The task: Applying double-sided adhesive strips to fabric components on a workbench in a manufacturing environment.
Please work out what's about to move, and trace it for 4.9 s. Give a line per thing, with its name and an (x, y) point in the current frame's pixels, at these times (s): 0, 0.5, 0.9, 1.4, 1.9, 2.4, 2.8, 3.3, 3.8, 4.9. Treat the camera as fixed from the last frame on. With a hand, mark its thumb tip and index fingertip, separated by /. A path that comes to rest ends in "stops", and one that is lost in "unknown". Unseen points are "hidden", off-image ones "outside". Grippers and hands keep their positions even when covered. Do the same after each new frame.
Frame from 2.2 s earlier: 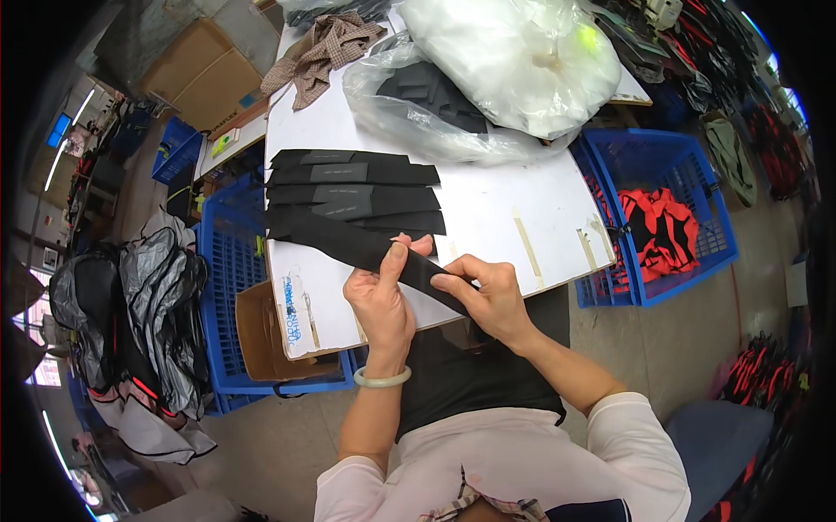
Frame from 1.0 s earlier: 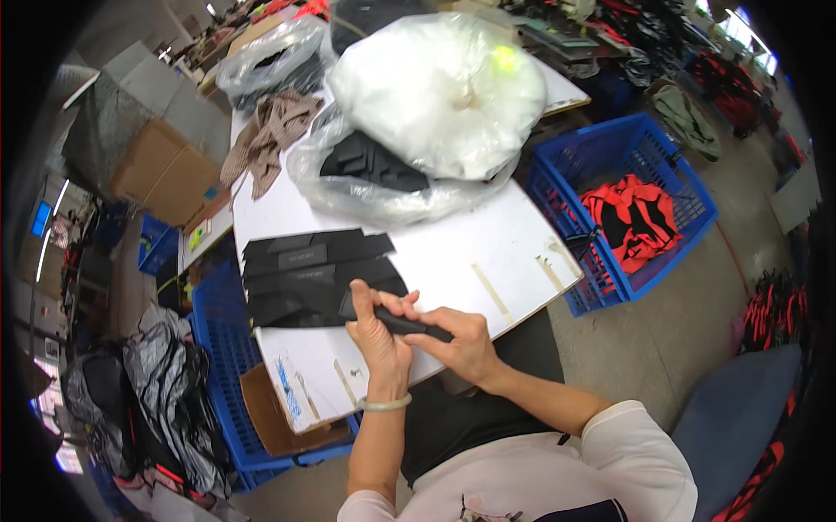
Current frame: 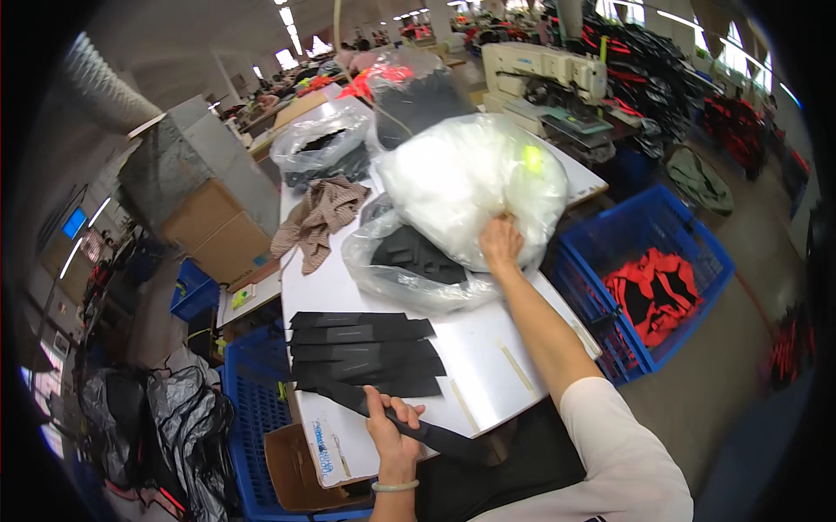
black fabric strap with gray label: (384, 410) (398, 402) (390, 406) (394, 405) (398, 413) (380, 413) (393, 418) (393, 417) (389, 421) (409, 426)
small translucent white strip: hidden (449, 330) (433, 394) (437, 393) (432, 399) (433, 421) (440, 425) (421, 424) hidden hidden
left hand: (362, 389)/(387, 403) (409, 388)/(416, 384) (422, 402)/(419, 377) (429, 396)/(429, 385) (421, 396)/(434, 392) (327, 383)/(360, 395) (336, 398)/(374, 407) (338, 396)/(374, 405) (336, 399)/(368, 406) (417, 419)/(429, 382)
right hand: (492, 227)/(497, 223) (480, 330)/(471, 323) (455, 390)/(446, 388) (442, 410)/(441, 387) (436, 411)/(439, 400) (447, 428)/(457, 415) (431, 427)/(446, 416) (429, 433)/(434, 424) (428, 442)/(420, 428) (476, 412)/(475, 402)

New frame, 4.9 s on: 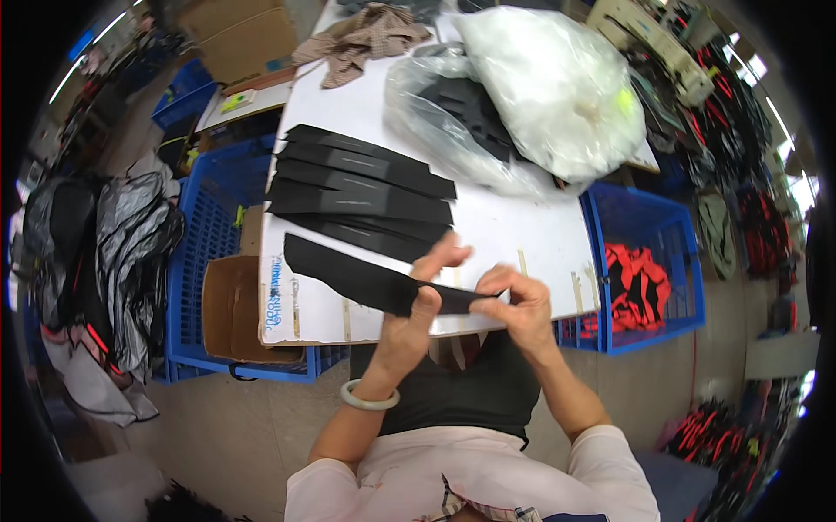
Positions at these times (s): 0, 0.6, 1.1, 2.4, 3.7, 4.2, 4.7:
black fabric strap with gray label: (405, 295) (497, 300) (506, 304) (492, 308) (491, 310) (492, 310) (349, 296)
left hand: (437, 290)/(455, 249) (481, 343)/(496, 306) (494, 345)/(512, 310) (497, 336)/(523, 310) (515, 336)/(526, 307) (512, 336)/(526, 307) (371, 320)/(364, 297)
right hand: (478, 306)/(485, 294) (535, 327)/(540, 305) (539, 326)/(543, 309) unknown

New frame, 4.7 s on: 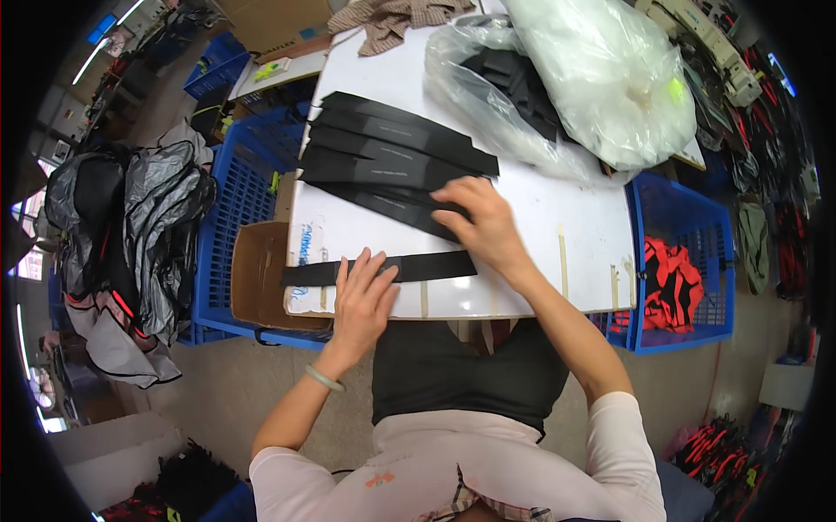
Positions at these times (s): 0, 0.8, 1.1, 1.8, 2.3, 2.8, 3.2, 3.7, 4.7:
black fabric strap with gray label: (381, 270) (377, 242) stops
black fabric strap with gray label: (388, 172) (386, 143) (427, 208) (450, 224) (432, 213) (452, 233) (442, 245) (443, 245) (452, 252)
small translucent white strip: hidden hidden hidden hidden hidden hidden hidden (612, 177) (497, 265)
left hand: (402, 296)/(398, 272) (418, 236)/(409, 205) (420, 210)/(432, 186) (465, 205)/(474, 206) (435, 195)/(454, 200) (448, 192)/(458, 228) (440, 215)/(450, 245) (459, 224)/(468, 247) (502, 256)/(505, 252)
right hand: (438, 218)/(437, 200) (429, 175)/(430, 165) (476, 233)/(476, 228) (495, 249)/(496, 250) (475, 271)/(493, 240) (585, 191)/(583, 191) (607, 121)/(611, 119) (614, 157)/(616, 165) (502, 277)/(512, 270)

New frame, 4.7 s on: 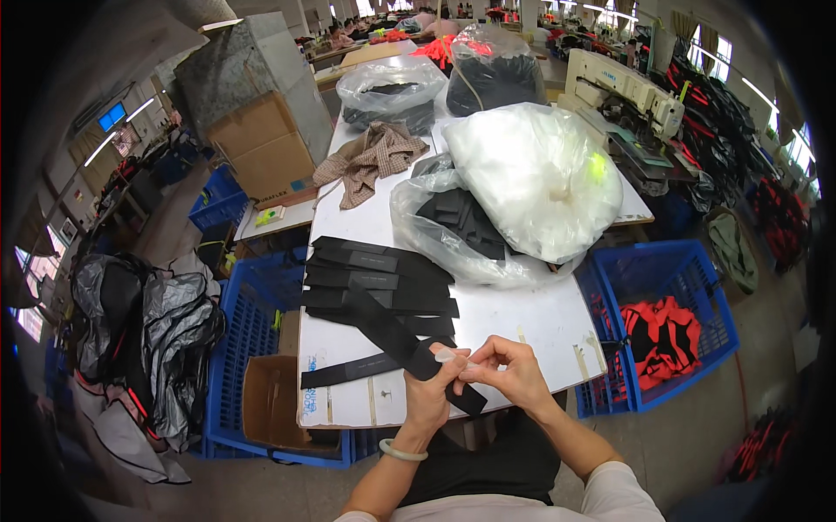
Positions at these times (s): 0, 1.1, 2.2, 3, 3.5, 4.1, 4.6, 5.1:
black fabric strap with gray label: (418, 359) (404, 360) (409, 358) (428, 361) (415, 360) (431, 358) (505, 370) (508, 379)
small translucent white strip: (458, 364) (451, 379) hidden hidden hidden hidden hidden hidden
left hand: (460, 356)/(463, 353) (370, 331)/(401, 347) (375, 327)/(403, 344) (408, 340)/(454, 351) (395, 342)/(441, 340) (431, 342)/(461, 346) (506, 418)/(510, 383) (504, 410)/(516, 379)
right hand: (463, 372)/(473, 366) (462, 394)/(480, 384) (438, 408)/(436, 379) (471, 407)/(471, 388) (471, 388)/(472, 379) (478, 390)/(484, 386) (534, 377)/(535, 365) (540, 395)/(540, 379)

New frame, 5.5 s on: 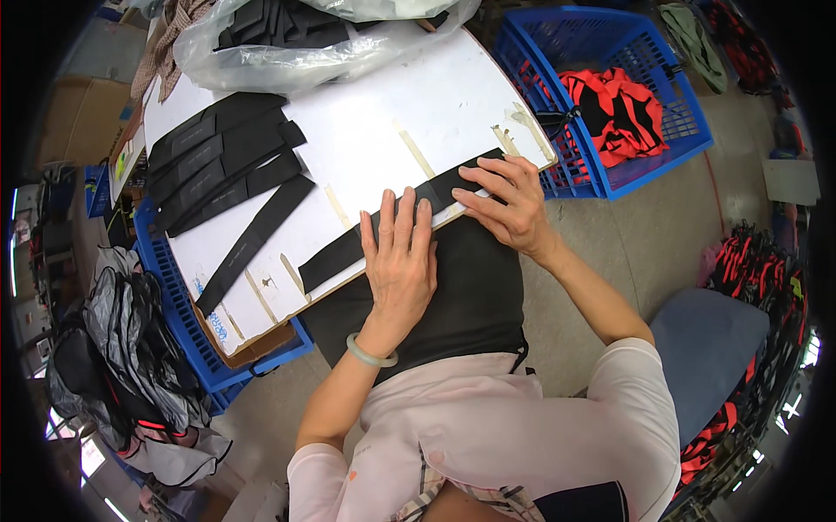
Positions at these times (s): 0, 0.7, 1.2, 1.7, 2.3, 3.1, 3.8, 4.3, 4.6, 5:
black fabric strap with gray label: (411, 209) (406, 214) (402, 213) (406, 217) (416, 224) (261, 253) (249, 259) stops
black fabric strap with gray label: (202, 183) (202, 183) (202, 183) (202, 183) (202, 183) (203, 184) (197, 243) (219, 233) (216, 223) (196, 244)
left hand: (428, 244)/(427, 202) (432, 237)/(438, 200) (436, 237)/(440, 200) (439, 235)/(438, 199) (442, 237)/(449, 206) (273, 262)/(265, 232) (199, 245)/(204, 213) (212, 229)/(227, 210) (192, 225)/(210, 204) (190, 245)/(199, 207)
right hand: (470, 210)/(461, 194) (474, 207)/(464, 191) (464, 204)/(458, 191) (347, 257)/(333, 241) (349, 206)/(353, 200) (233, 169)/(224, 157) (263, 226)/(266, 195) (317, 226)/(329, 219) (315, 223)/(327, 210) (316, 236)/(318, 226)

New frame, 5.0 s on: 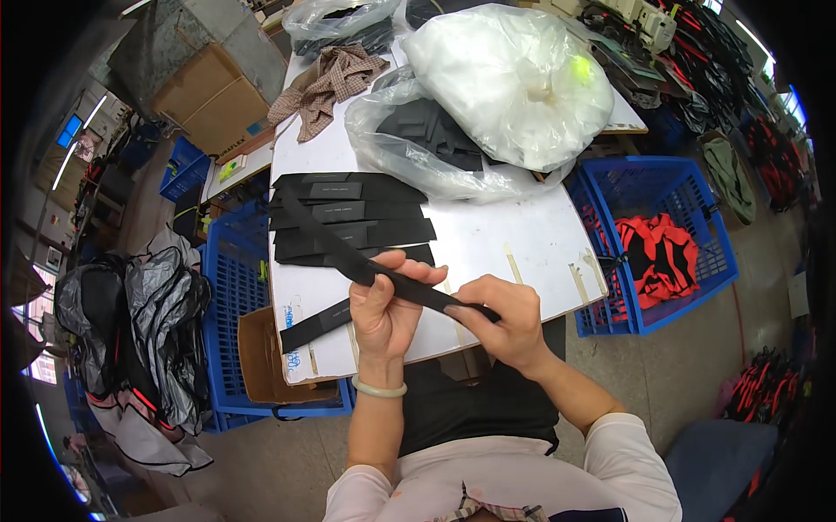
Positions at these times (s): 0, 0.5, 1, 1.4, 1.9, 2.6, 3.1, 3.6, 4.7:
black fabric strap with gray label: (379, 274) (395, 250) (424, 248) (432, 250) (415, 276) (395, 282) (391, 289) (390, 297) (397, 300)
small translucent white strip: hidden hidden hidden hidden hidden (438, 264) (437, 291) (436, 319) hidden
left hand: (368, 273)/(390, 250) (378, 234)/(407, 238) (386, 221)/(413, 223) (423, 223)/(441, 248) (403, 246)/(414, 280) (437, 273)/(438, 255) (438, 287)/(426, 286) (339, 261)/(376, 279) (348, 264)/(384, 280)
right hand: (457, 307)/(465, 299) (449, 282)/(461, 268) (460, 283)/(473, 265) (457, 289)/(465, 272) (537, 123)/(544, 125) (464, 294)/(468, 283) (451, 310)/(456, 295) (456, 327)/(471, 321) (434, 327)/(439, 316)

